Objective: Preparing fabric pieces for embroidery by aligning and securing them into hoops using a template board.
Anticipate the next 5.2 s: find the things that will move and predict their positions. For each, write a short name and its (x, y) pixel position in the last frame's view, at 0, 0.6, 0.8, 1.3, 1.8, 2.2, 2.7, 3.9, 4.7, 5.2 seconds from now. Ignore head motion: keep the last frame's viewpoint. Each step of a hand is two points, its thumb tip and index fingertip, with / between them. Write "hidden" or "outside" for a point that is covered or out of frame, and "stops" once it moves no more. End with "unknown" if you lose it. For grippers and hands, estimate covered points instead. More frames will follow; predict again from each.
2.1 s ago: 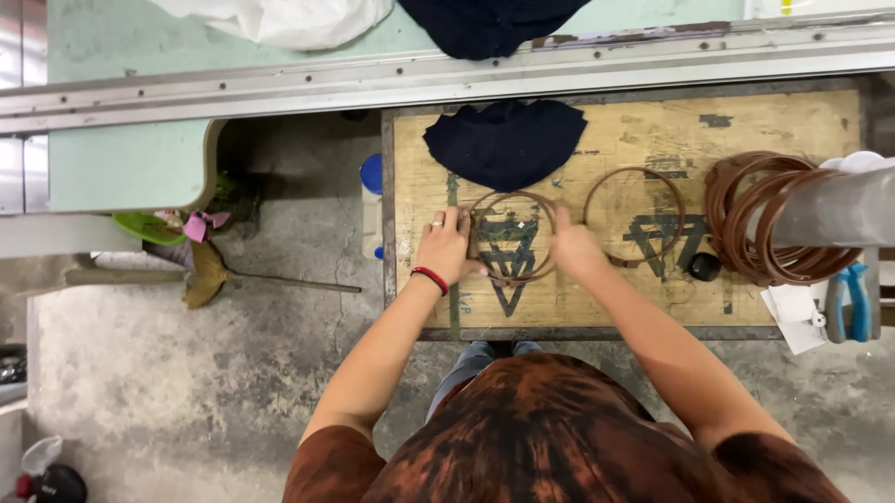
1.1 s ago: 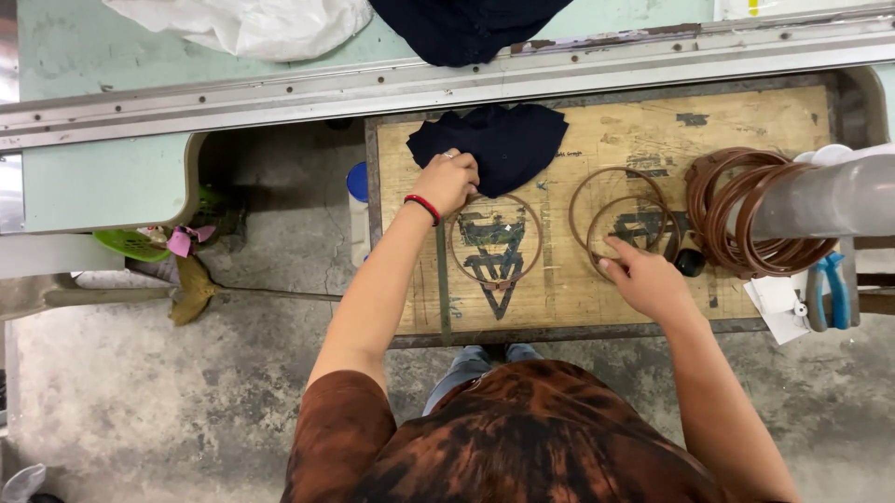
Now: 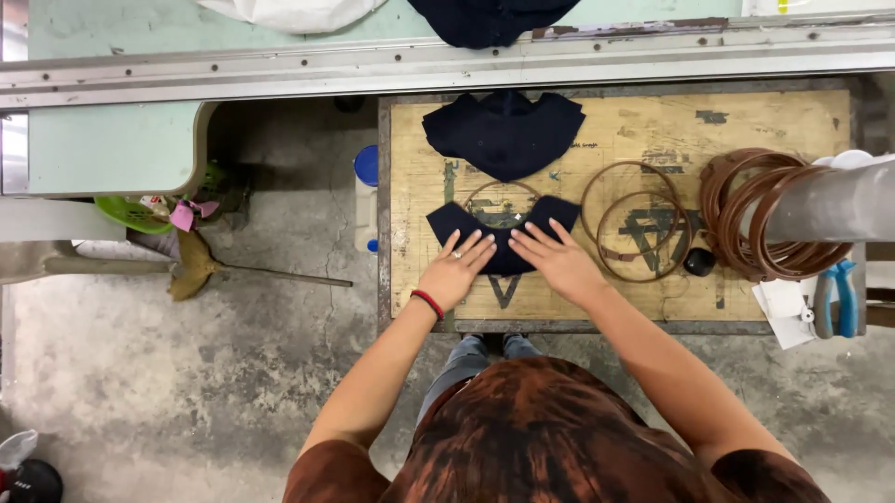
brown inner embroidery hoop: (643, 236) (643, 236) (643, 236) (643, 229) (517, 229) (500, 220) stops
left hand: (476, 265)/(496, 246) (472, 255)/(497, 234) (473, 256)/(498, 234) (446, 240)/(467, 216) (438, 203)/(442, 188) (449, 210)/(454, 194) (493, 197)/(484, 172) (492, 202)/(484, 170) (494, 209)/(502, 176) (481, 206)/(491, 170)
right hand: (535, 259)/(510, 241) (537, 253)/(509, 233) (539, 253)/(510, 232) (605, 266)/(622, 249) (561, 271)/(538, 268) (537, 256)/(524, 254) (517, 205)/(528, 177) (506, 207)/(528, 173) (514, 206)/(527, 176) (519, 207)/(530, 176)

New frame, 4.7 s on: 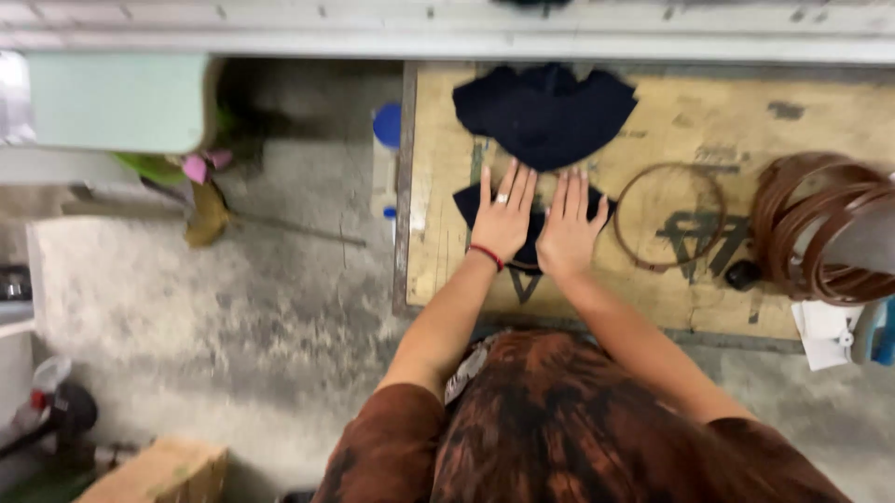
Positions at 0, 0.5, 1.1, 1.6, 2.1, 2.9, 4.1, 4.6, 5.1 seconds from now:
brown outer embroidery hoop: (532, 216) (532, 216) (532, 216) hidden hidden (534, 216) hidden (633, 475) outside
brown inner embroidery hoop: (533, 218) (535, 216) (532, 217) (532, 213) (535, 213) (537, 223) (578, 274) outside outside
curved navy fabric piece: (531, 240) (531, 240) (531, 240) (531, 240) (531, 240) (532, 227) (552, 249) (625, 471) outside
left hand: (523, 204)/(537, 169) (509, 198)/(525, 162) (510, 194)/(524, 168) (526, 204)/(528, 165) (520, 208)/(534, 167) (526, 262)/(517, 263) (505, 271)/(525, 271) (627, 419)/(646, 408) outside
right hand: (546, 205)/(565, 173) (551, 205)/(568, 172) (549, 200)/(567, 168) (542, 197)/(565, 163) (545, 207)/(535, 171) (531, 265)/(535, 266) (567, 294)/(552, 295) outside outside

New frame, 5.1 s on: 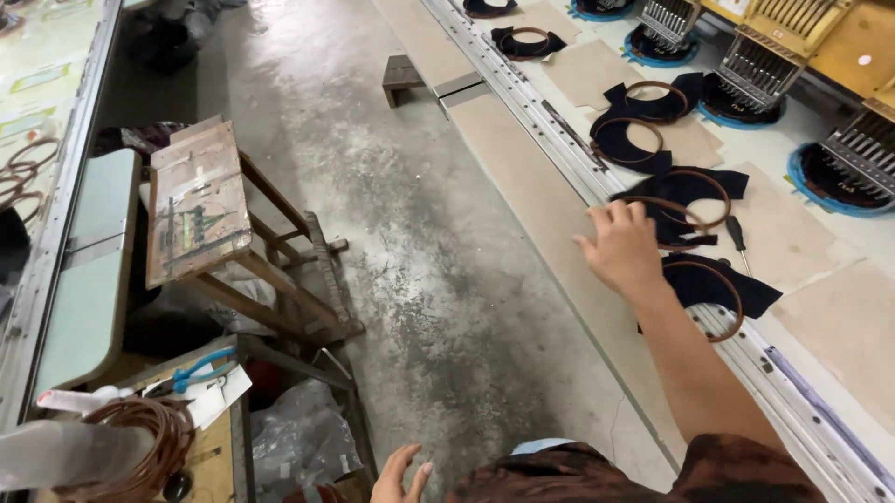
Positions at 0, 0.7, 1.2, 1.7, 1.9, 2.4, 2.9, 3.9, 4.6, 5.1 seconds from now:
brown outer embroidery hoop: hidden hidden (127, 440) outside outside outside outside outside outside outside
brown inner embroidery hoop: hidden hidden (121, 446) outside outside outside outside outside outside outside
left hand: (431, 454)/(426, 444) outside outside outside outside outside outside outside outside outside
right hand: (576, 240)/(592, 215) outside/(166, 489) (131, 481)/(150, 456) unknown

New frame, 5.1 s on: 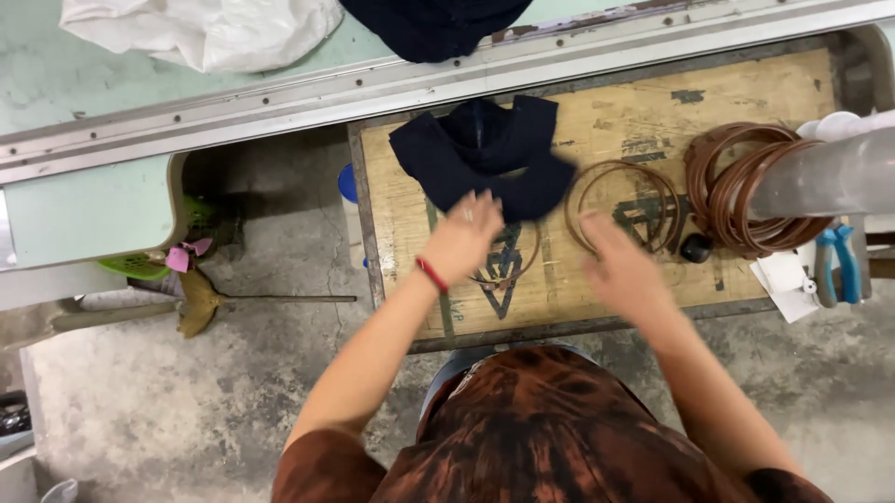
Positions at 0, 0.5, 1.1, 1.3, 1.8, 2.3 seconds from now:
brown inner embroidery hoop: (624, 211) (624, 211) (624, 211) (624, 211) (620, 213) (525, 216)
curved navy fabric piece: (482, 189) (493, 266) stops
left hand: (495, 227)/(500, 211) (476, 285)/(493, 266) (499, 290)/(494, 252) (493, 283)/(494, 269) (451, 266)/(451, 251) (447, 258)/(446, 236)
right hand: (579, 260)/(579, 219) (530, 284)/(498, 265) (516, 300)/(496, 265) (502, 308)/(497, 283) (572, 273)/(589, 243) (553, 267)/(546, 264)

